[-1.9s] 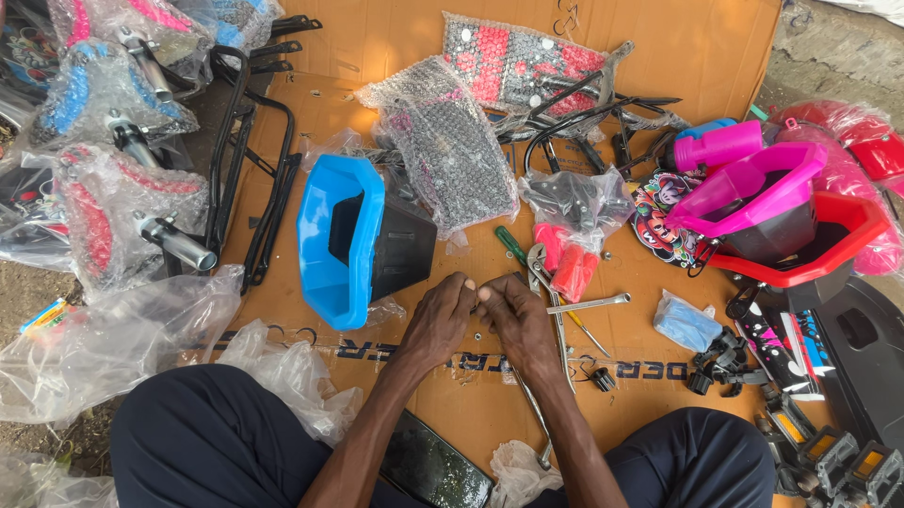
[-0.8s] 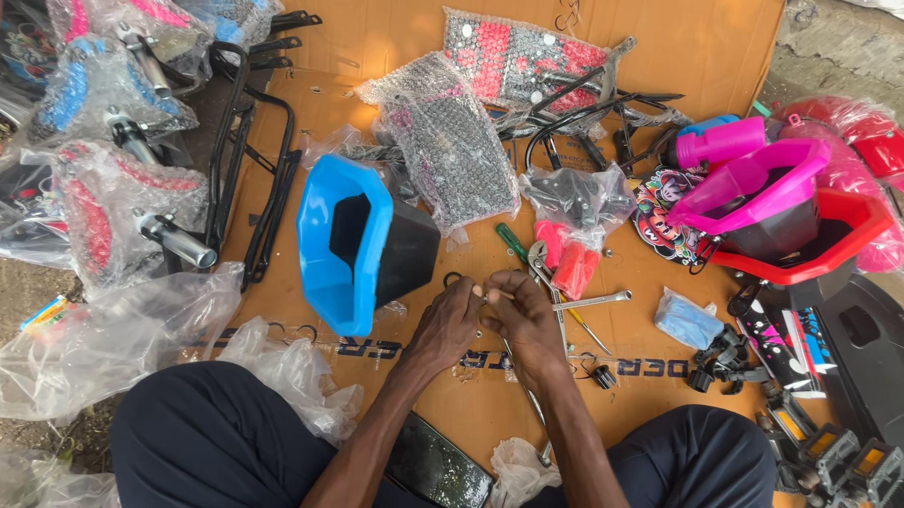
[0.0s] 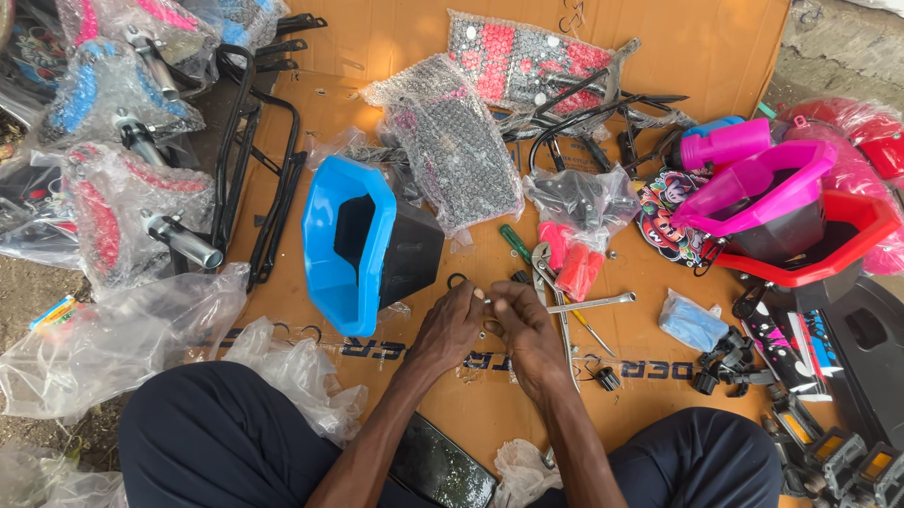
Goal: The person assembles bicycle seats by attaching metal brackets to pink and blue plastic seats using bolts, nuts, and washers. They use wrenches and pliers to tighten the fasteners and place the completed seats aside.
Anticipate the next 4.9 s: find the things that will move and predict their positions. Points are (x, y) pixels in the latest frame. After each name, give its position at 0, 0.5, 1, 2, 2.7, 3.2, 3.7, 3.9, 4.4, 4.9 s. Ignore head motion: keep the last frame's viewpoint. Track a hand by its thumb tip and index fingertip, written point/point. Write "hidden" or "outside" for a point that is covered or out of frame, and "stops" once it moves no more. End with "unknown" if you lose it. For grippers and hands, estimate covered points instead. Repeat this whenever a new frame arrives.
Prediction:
blue and black plastic basket: (367, 247) (367, 247) (367, 247) (499, 297) (498, 297) (493, 302) (495, 304) (493, 298) (494, 298) (487, 284)
small silver bolt: (486, 301) (479, 324) (472, 318) (457, 305) (451, 290) (446, 295) hidden hidden hidden hidden
left hand: (478, 294)/(471, 311) (455, 302)/(473, 332) (345, 309)/(392, 314) (452, 305)/(447, 283) (460, 304)/(451, 284) (458, 304)/(445, 282) (458, 302)/(446, 284) (456, 301)/(443, 281) (456, 304)/(445, 282) (440, 273)/(433, 271)
right hand: (491, 315)/(491, 298) (488, 330)/(489, 329) (471, 330)/(473, 322) (466, 300)/(462, 294) (457, 293)/(458, 287) (453, 299)/(451, 290) (453, 296)/(449, 288) (455, 296)/(451, 284) (452, 299)/(454, 294) (444, 283)/(457, 279)

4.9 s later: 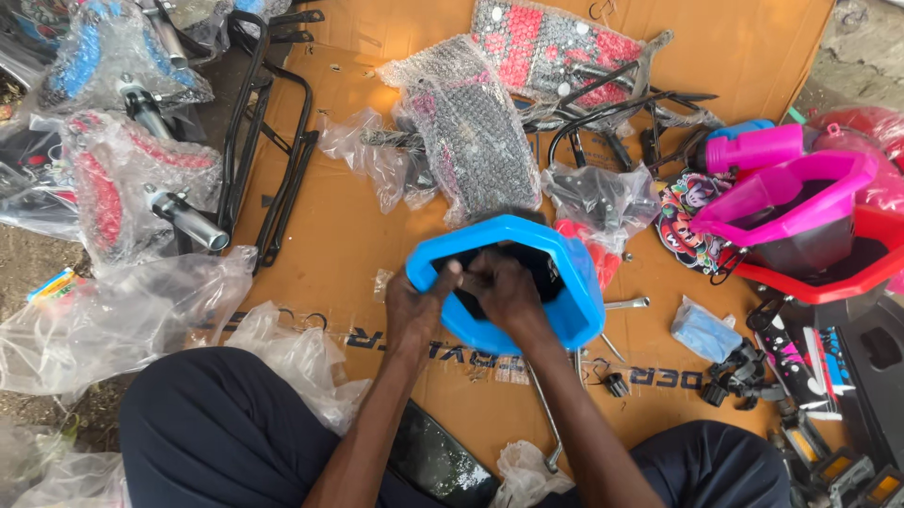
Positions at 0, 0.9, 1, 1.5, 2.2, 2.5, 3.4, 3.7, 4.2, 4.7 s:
blue and black plastic basket: (504, 282) (439, 219) (459, 226) (499, 294) (497, 294) (495, 292) (498, 291) (479, 237) (509, 239) (415, 241)
small silver bolt: hidden (391, 239) (402, 244) (451, 266) (450, 269) (448, 267) (449, 266) (432, 259) hidden hidden
left hand: (455, 268)/(447, 264) (376, 235)/(385, 245) (409, 242)/(402, 242) (461, 281)/(460, 279) (466, 314)/(462, 292) (470, 308)/(460, 293) (470, 307)/(458, 299) (460, 268)/(458, 282) (460, 277)/(446, 336) (431, 253)/(426, 256)
right hand: (458, 278)/(471, 274) (479, 294)/(480, 284) (484, 335)/(482, 324) (475, 305)/(469, 289) (463, 296)/(463, 292) (461, 296)/(460, 293) (463, 293)/(471, 287) (525, 295)/(535, 282) (582, 233)/(590, 224) (519, 210)/(522, 220)

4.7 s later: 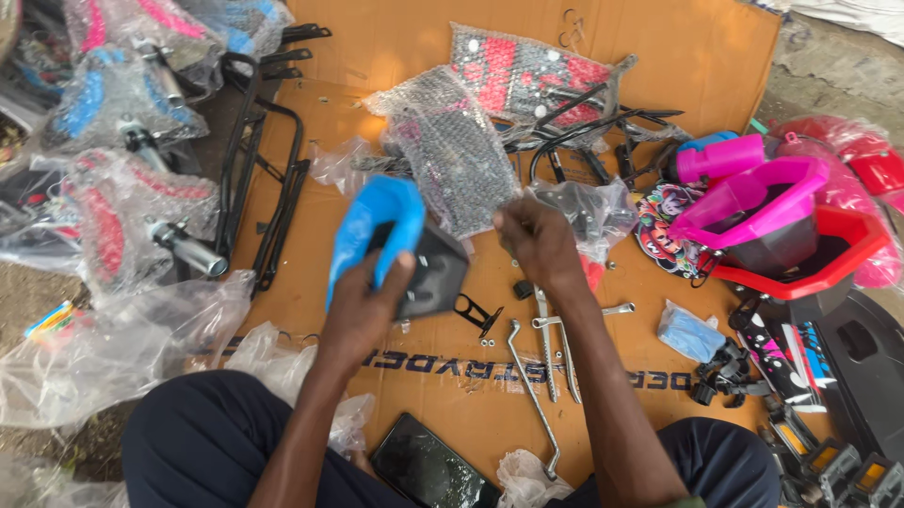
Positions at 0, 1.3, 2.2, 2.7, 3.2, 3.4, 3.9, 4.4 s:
blue and black plastic basket: (398, 254) (383, 254) (383, 250) (386, 253) (372, 255) stops
black metal bracket with ring: (477, 313) (423, 272) (434, 268) (436, 275) hidden hidden hidden hidden
small silver nut: (492, 343) (492, 343) (492, 343) (501, 271) (416, 255) (414, 254) (414, 251) hidden
left hand: (414, 264)/(410, 268) (401, 235)/(415, 255) (414, 264)/(412, 266) (416, 271)/(404, 279) stops
right hand: (497, 219)/(501, 229) (448, 265)/(454, 253) (492, 326)/(486, 318) (500, 288)/(501, 276) (422, 261)/(421, 246) (421, 263)/(419, 247) (421, 262)/(422, 241) (425, 270)/(426, 252)

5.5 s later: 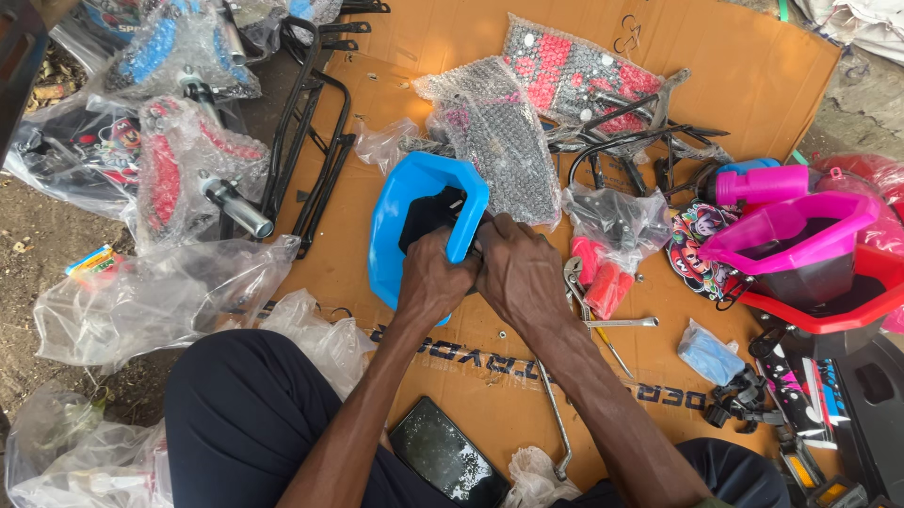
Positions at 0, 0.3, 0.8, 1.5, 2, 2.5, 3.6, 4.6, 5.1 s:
blue and black plastic basket: (431, 236) (440, 233) (443, 234) (443, 233) (440, 232) (444, 234) (442, 234) (442, 236) (456, 235)
silver ring wrench: (616, 323) (616, 323) (616, 323) (616, 323) (616, 323) (616, 323) (616, 323) (616, 323) (636, 322)
small silver nut: (501, 334) (501, 334) (494, 311) (481, 272) (479, 271) (484, 278) hidden hidden (479, 261)
left hand: (472, 257)/(460, 261) (495, 237)/(462, 274) (483, 222)/(474, 255) (485, 224)/(482, 254) (483, 222)/(477, 258) (487, 226)/(481, 258) (487, 226)/(483, 259) (477, 216)/(479, 229) (458, 210)/(461, 219)
right hand: (482, 250)/(490, 243) (567, 262)/(554, 282) (507, 339)/(503, 329) (481, 281)/(485, 269) (478, 293)/(473, 285) (485, 282)/(480, 283) (474, 307)/(483, 285) (554, 324)/(555, 306) (597, 318)/(598, 314)

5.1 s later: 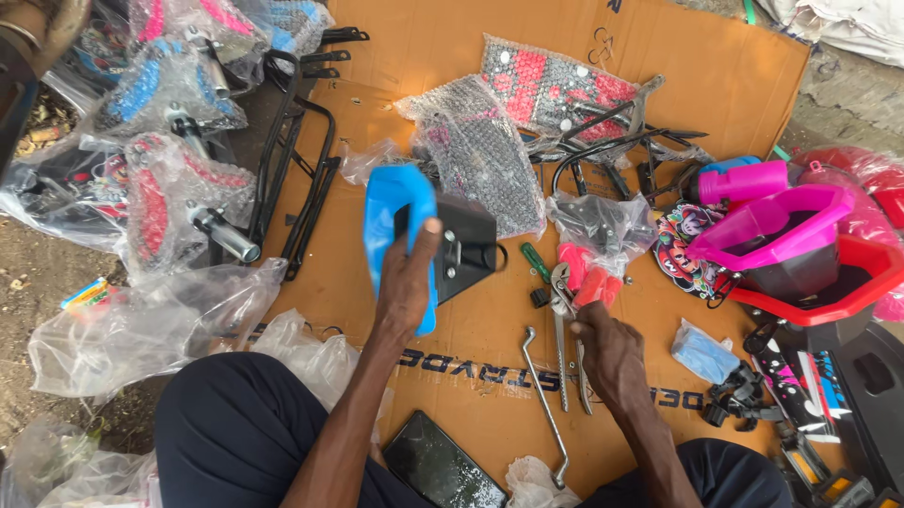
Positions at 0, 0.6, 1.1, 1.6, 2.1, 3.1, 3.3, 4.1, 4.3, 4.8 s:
silver ring wrench: (593, 325) (511, 295) (498, 334) (455, 363) (520, 298) (515, 294) (466, 344) (455, 359) (518, 322) (482, 341)
left hand: (426, 223)/(433, 232) (429, 230)/(440, 260) (428, 229)/(430, 268) (434, 236)/(438, 269) (441, 235)/(440, 273) (442, 232)/(443, 264) (435, 232)/(436, 265) (441, 235)/(443, 267) (441, 231)/(439, 269) (435, 231)/(436, 266)
right hand: (574, 323)/(575, 319) (498, 294)/(501, 292) (484, 313)/(476, 325) (465, 335)/(454, 346) (501, 297)/(506, 306) (500, 294)/(504, 297) (472, 312)/(464, 318) (466, 327)/(458, 339) (494, 303)/(494, 316) (477, 321)/(467, 338)

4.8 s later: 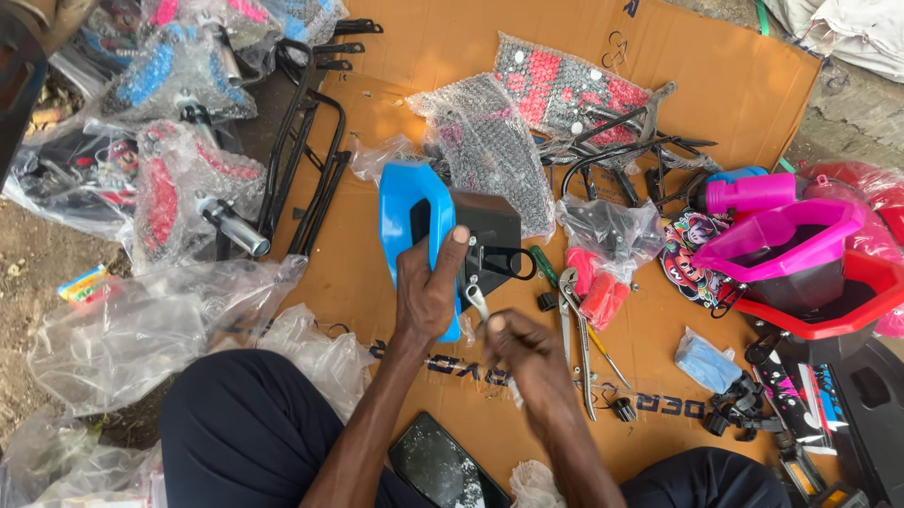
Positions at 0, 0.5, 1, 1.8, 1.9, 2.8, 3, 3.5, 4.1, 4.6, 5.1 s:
blue and black plastic basket: (445, 247) (440, 251) (438, 251) (449, 248) (454, 250) (440, 246) (461, 254) (465, 261) (449, 257) (451, 268) (452, 268)
black metal bracket with ring: (503, 260) (498, 259) (502, 268) (506, 262) (510, 267) (503, 267) (512, 261) (515, 284) (507, 280) (506, 311) (507, 309)
silver ring wrench: (500, 347) (476, 360) (468, 366) (528, 326) (540, 303) (488, 345) (532, 335) (549, 313) (502, 349) (590, 304) (553, 249)
small silver nut: (473, 279) (473, 283) (474, 286) (481, 282) (480, 284) (475, 286) (484, 281) (484, 296) (479, 295) (475, 312) (475, 311)
left hand: (456, 233)/(453, 268) (453, 234)/(452, 269) (456, 235)/(451, 268) (460, 234)/(457, 269) (463, 234)/(464, 267) (459, 243)/(458, 272) (463, 233)/(457, 273) (483, 247)/(470, 278) (473, 257)/(463, 280) (484, 245)/(468, 292) (489, 248)/(460, 297)
right hand: (490, 325)/(479, 341) (481, 329)/(470, 333) (484, 320)/(469, 337) (508, 311)/(504, 326) (520, 298)/(523, 306) (489, 320)/(475, 343) (514, 315)/(510, 333) (516, 298)/(521, 305) (493, 322)/(480, 350) (567, 298)/(564, 295) (550, 267)/(523, 267)

